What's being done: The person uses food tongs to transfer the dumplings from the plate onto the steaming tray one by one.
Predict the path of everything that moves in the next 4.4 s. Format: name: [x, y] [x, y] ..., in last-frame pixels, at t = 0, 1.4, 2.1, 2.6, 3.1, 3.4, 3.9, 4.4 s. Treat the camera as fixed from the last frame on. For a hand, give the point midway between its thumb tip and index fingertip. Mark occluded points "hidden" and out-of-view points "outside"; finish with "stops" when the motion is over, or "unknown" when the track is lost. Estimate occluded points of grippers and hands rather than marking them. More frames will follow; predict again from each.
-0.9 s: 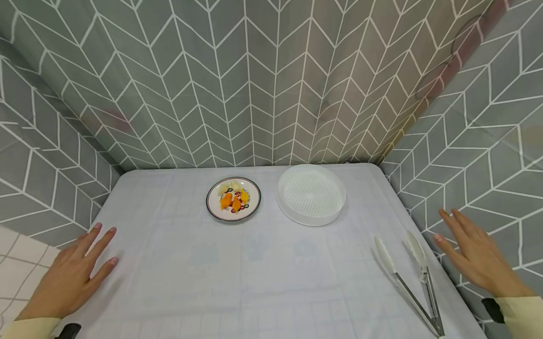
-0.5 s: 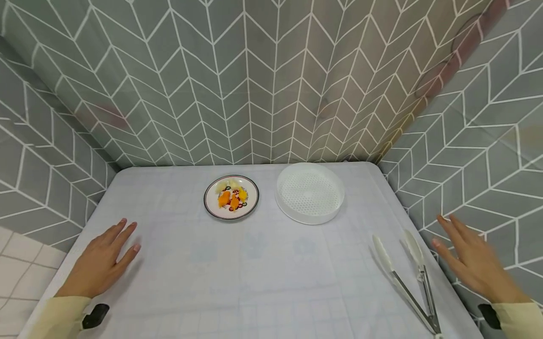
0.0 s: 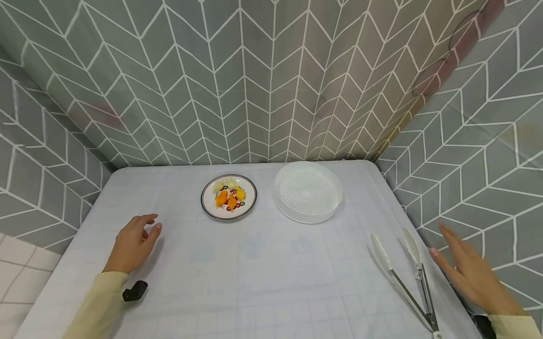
metal food tongs with white tips: [407, 274] [407, 274] [405, 271] [405, 270] [404, 264] [404, 249] [391, 239] [352, 208]
left hand: [153, 222] [200, 205] stops
right hand: [441, 239] [421, 275] [411, 273] [409, 276] [411, 268] [415, 258] [398, 251] [363, 218]

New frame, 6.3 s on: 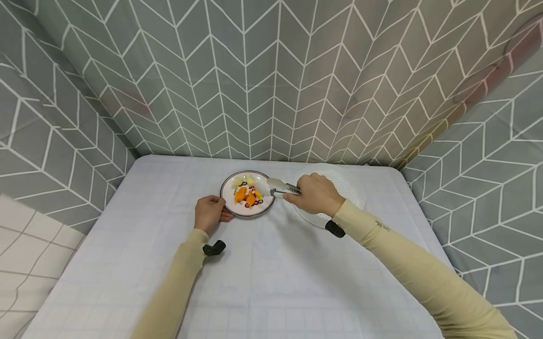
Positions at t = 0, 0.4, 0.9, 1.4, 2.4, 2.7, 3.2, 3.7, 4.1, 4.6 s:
metal food tongs with white tips: [287, 189] [280, 191] [280, 191] [277, 191] [277, 192] [282, 188] [302, 184] [322, 185] [331, 190] [328, 196]
yellow dumpling: [258, 195] hidden hidden hidden [259, 188] [264, 185] [282, 185] [300, 186] [310, 190] [309, 198]
right hand: [293, 202] [289, 202] [287, 200] [284, 200] [285, 201] [290, 198] [312, 193] [334, 193] [342, 199] [337, 204]

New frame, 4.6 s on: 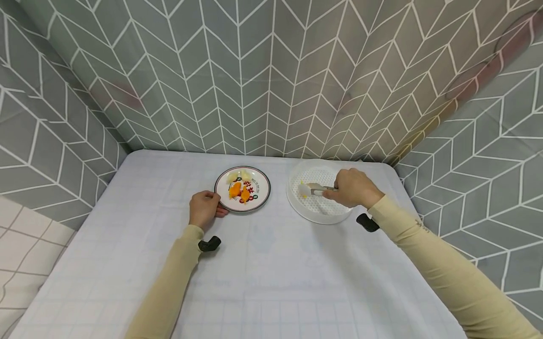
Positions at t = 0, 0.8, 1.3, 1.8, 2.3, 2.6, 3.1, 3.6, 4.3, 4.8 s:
metal food tongs with white tips: [322, 191] [321, 192] [321, 188] [315, 178] [298, 182] [285, 187] [273, 189] [265, 193] stops
right hand: [332, 200] [330, 201] [332, 198] [327, 189] [308, 192] [294, 195] [282, 199] [272, 201] [267, 201] [268, 199]

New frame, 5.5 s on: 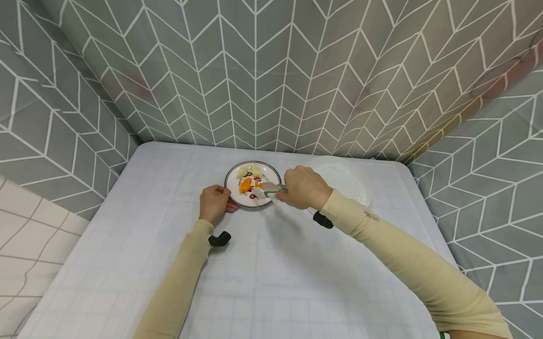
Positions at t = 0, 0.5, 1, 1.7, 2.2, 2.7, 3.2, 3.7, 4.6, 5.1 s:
metal food tongs with white tips: [277, 191] [293, 181] [324, 171] [362, 175] [378, 186] [378, 195] [365, 197] [364, 198] [357, 198] [364, 188]
orange dumpling: [259, 186] [272, 174] [302, 165] [337, 166] [354, 177] [355, 187] [343, 191] [342, 192] [337, 193] [336, 198]
right hand: [284, 199] [301, 188] [335, 180] [374, 184] [389, 197] [388, 206] [375, 207] [373, 207] [368, 207] [375, 199]

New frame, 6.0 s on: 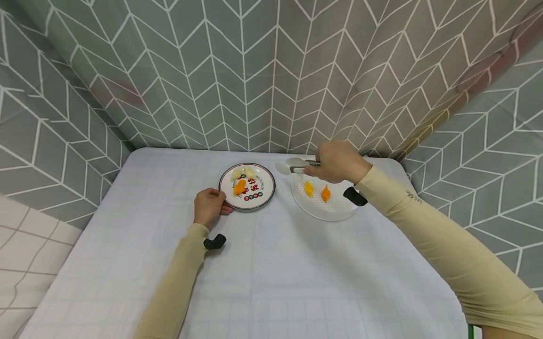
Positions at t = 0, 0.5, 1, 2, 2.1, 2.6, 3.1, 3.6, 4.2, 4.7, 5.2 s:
metal food tongs with white tips: [305, 167] [289, 165] [276, 168] [269, 172] [269, 172] [273, 170] [288, 161] [311, 153] [334, 159] [342, 174] [340, 175]
pale cream dumpling: [250, 173] [250, 173] [250, 173] [248, 173] [248, 172] [252, 171] [262, 159] [283, 149] [305, 156] [317, 172] [317, 173]
right hand: [316, 171] [299, 171] [284, 173] [275, 175] [275, 175] [280, 176] [297, 166] [320, 160] [342, 167] [349, 180] [347, 180]

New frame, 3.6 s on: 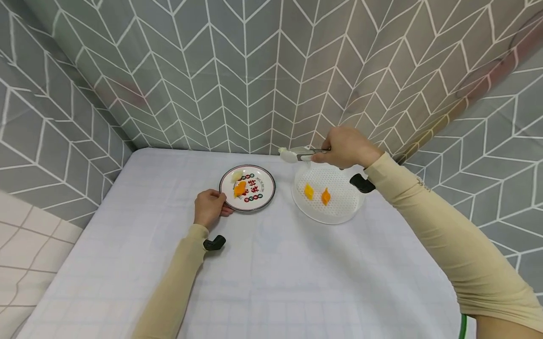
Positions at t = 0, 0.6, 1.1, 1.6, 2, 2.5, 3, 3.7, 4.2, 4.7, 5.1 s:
metal food tongs with white tips: [311, 155] [334, 162] [342, 176] [340, 178] [340, 178] [339, 176] [328, 166] [278, 172] [260, 176] [254, 178] [249, 177]
pale cream dumpling: [283, 152] [306, 158] [317, 175] [317, 176] [317, 177] [316, 180] [316, 180] [316, 180] hidden hidden hidden
right hand: [320, 163] [342, 170] [349, 183] [347, 183] [347, 182] [347, 181] [343, 172] [290, 174] [269, 180] [264, 181] [257, 180]

